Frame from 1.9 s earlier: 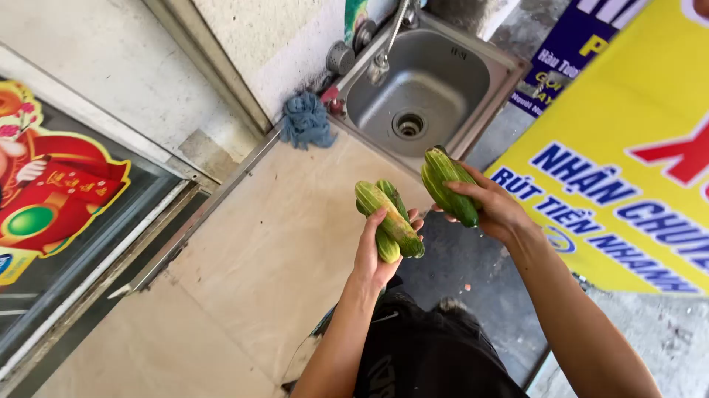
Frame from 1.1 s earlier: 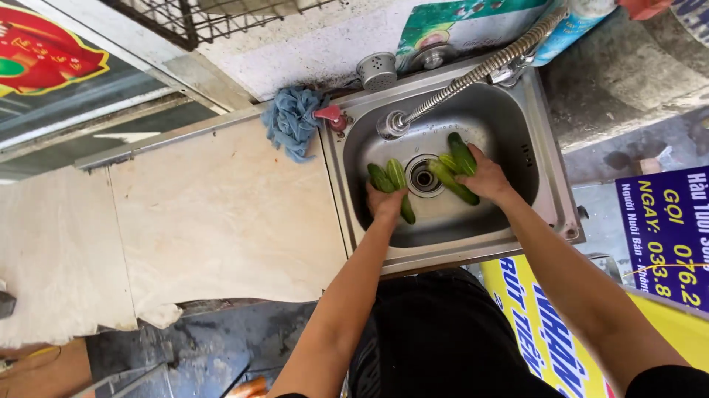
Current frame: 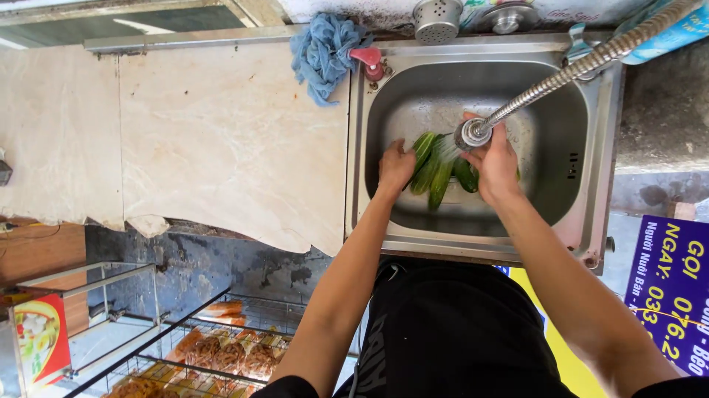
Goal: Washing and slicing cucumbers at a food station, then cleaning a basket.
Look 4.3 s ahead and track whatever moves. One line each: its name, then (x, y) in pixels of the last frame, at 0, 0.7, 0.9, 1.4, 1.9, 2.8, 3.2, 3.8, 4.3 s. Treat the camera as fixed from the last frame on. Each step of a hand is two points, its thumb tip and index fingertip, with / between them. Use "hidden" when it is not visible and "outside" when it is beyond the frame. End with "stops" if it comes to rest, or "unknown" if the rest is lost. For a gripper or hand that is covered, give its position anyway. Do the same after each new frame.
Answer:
plump striped green cucumber: (422, 150) (417, 151) (426, 142) (420, 139) (424, 131) (445, 140) (423, 130) (435, 125) (465, 139)
left hand: (411, 150)/(401, 138) (425, 138)/(414, 147) (414, 124)/(418, 131) (408, 127)/(412, 114) (406, 123)/(425, 126) (430, 125)/(436, 136) (402, 132)/(420, 155) (433, 125)/(428, 132) (449, 137)/(461, 149)
right hand: (495, 119)/(466, 118) (453, 138)/(449, 133) (452, 139)/(444, 135) (431, 107)/(421, 107) (414, 128)/(434, 101) (460, 108)/(455, 125) (410, 108)/(428, 95) (435, 152)/(444, 136) (457, 117)/(476, 98)

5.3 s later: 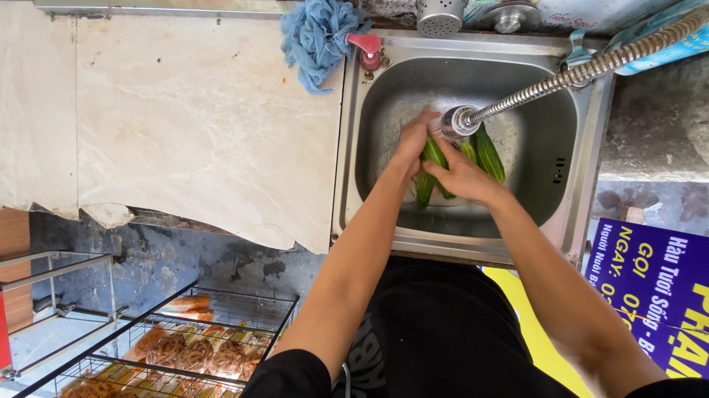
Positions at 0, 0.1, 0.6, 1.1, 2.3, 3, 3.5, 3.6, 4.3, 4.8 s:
plump striped green cucumber: (438, 164) (449, 167) (435, 139) (291, 119) (270, 118) stops
pale yellow-green cucumber: (424, 186) (424, 186) (424, 186) (425, 174) (436, 142) (412, 126) (417, 123) (424, 128) (434, 147) (438, 127)
left hand: (429, 113)/(437, 111) (430, 117)/(441, 112) (432, 129)/(427, 118) (294, 136)/(272, 119) (422, 125)/(425, 141) (388, 134)/(407, 147) (403, 132)/(418, 146) (409, 133)/(413, 132) (431, 110)/(446, 113) (430, 136)/(440, 151)
right hand: (425, 166)/(434, 129) (438, 174)/(434, 141) (445, 91)/(439, 103) (409, 165)/(436, 146) (463, 115)/(468, 102) (408, 116)/(419, 96) (409, 115)/(431, 97) (416, 109)/(431, 97) (429, 158)/(430, 135) (434, 115)/(458, 100)

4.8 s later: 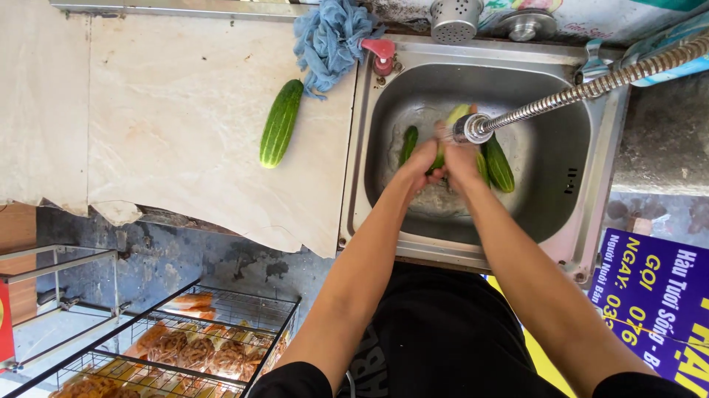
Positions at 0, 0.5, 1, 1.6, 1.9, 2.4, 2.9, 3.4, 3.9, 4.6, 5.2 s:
pale yellow-green cucumber: (449, 135) (435, 141) (432, 148) (248, 109) (255, 113) stops
tapered narrow-necked cucumber: (408, 146) (408, 146) (408, 146) (413, 140) (422, 129) (437, 147) (438, 127) (428, 135) (464, 155) (337, 123) (306, 125)
long slender green cucumber: (459, 181) (459, 181) (459, 181) (459, 181) (459, 181) (459, 181) (459, 181) (459, 181) (459, 181) (453, 182) (432, 136)
left hand: (441, 144)/(451, 159) (416, 138)/(419, 153) (425, 158)/(415, 140) (250, 133)/(233, 119) (392, 134)/(383, 118) (424, 96)/(435, 106) (426, 141)/(432, 158) (418, 125)/(431, 126) (454, 137)/(463, 149) (343, 140)/(325, 126) (425, 136)/(407, 127)
right hand: (446, 123)/(470, 109) (447, 95)/(443, 107) (443, 108)/(440, 121) (418, 149)/(423, 128) (451, 122)/(435, 135) (456, 140)/(447, 162) (428, 116)/(452, 99) (428, 129)/(441, 106) (469, 124)/(476, 114) (440, 157)/(446, 150) (464, 141)/(452, 148)

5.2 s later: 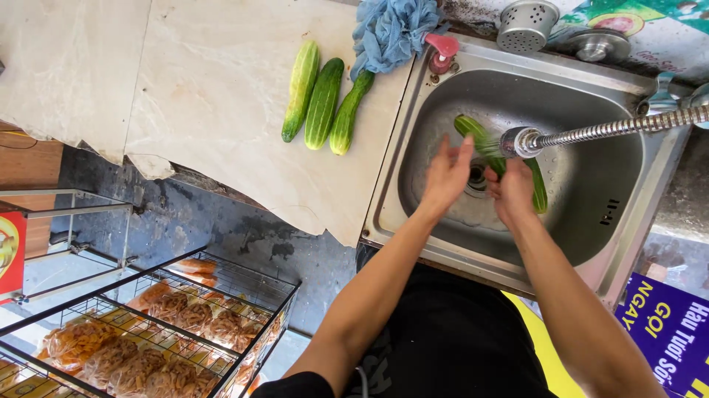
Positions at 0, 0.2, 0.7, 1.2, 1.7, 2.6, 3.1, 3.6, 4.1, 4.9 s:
long slender green cucumber: (480, 143) (471, 140) (480, 169) (481, 162) (476, 164) (470, 171) (459, 173) (459, 176) (454, 166) (472, 154)
left hand: (470, 142)/(451, 130) (471, 123)/(470, 125) (469, 129)/(481, 125) (474, 134)/(472, 121) (463, 131)/(471, 119) (463, 136)/(479, 146) (447, 134)/(469, 159) (452, 132)/(467, 143) (463, 129)/(443, 109) (457, 127)/(451, 117)
right hand: (504, 154)/(490, 159) (482, 161)/(483, 146) (488, 181)/(489, 163) (490, 178)/(491, 161) (483, 182)/(487, 158) (488, 169)/(489, 156) (475, 140)/(467, 143) (477, 139)/(469, 137) (481, 125)/(469, 128) (479, 129)/(475, 128)

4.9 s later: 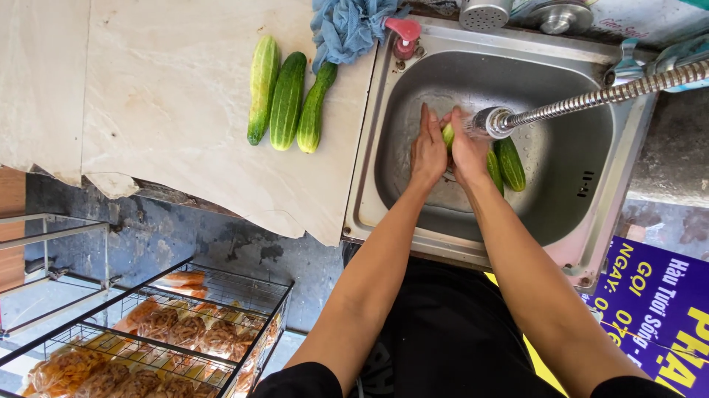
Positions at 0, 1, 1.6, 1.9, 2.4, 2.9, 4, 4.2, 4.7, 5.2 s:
long slender green cucumber: (448, 142) (461, 158) (440, 125) (446, 123) (455, 134) (452, 123) (422, 120) (262, 64) (224, 83) (224, 83)
medium striped green cucumber: (493, 170) (493, 170) (493, 170) (493, 170) (493, 170) (493, 170) (493, 170) (485, 175) (452, 135) (439, 122)
left hand: (430, 115)/(423, 105) (447, 139)/(451, 158) (425, 127)/(440, 150) (429, 126)/(444, 150) (448, 141)/(441, 137) (455, 109)/(443, 108) (408, 137)/(403, 117) (268, 100)/(251, 81) (326, 118)/(317, 98) (450, 92)/(455, 108)
right hand: (452, 115)/(448, 115) (492, 102)/(480, 110) (447, 112)/(458, 101) (444, 111)/(457, 98) (449, 102)/(456, 103) (452, 152)/(455, 134) (482, 105)/(479, 120) (475, 166)/(489, 149) (459, 122)/(450, 127) (456, 124)/(448, 133)

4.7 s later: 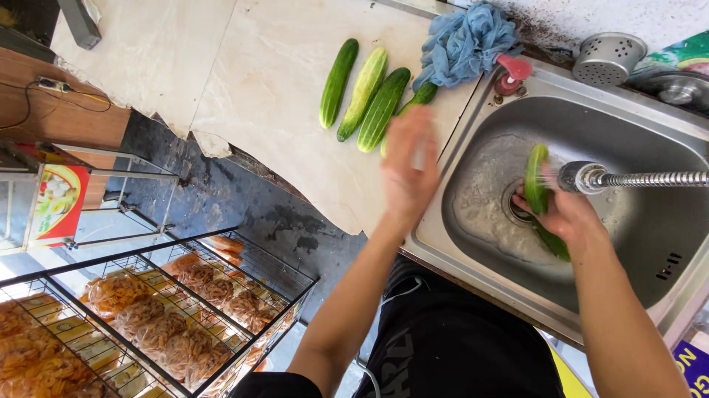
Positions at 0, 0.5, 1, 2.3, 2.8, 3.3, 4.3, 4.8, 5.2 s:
medium striped green cucumber: (536, 179) (526, 163) (534, 149) (432, 105) (369, 94) stops
short dark green cucumber: (553, 240) (553, 240) hidden (537, 224) (531, 168) (533, 203) (511, 161) (533, 167) (532, 203)
left hand: (424, 134)/(421, 115) (540, 137)/(539, 154) (518, 155)/(529, 167) (438, 129)/(424, 101) (485, 148)/(479, 126) (533, 141)/(537, 162) (506, 154)/(504, 173) (512, 159)/(521, 162) (541, 146)/(536, 155)
right hand: (542, 168)/(530, 171) (540, 169)/(527, 176) (523, 162)/(553, 141) (532, 240)/(551, 217) (552, 165)/(531, 159) (532, 197)/(529, 184) (512, 168)/(522, 155) (533, 153)/(528, 151) (535, 207)/(533, 196)

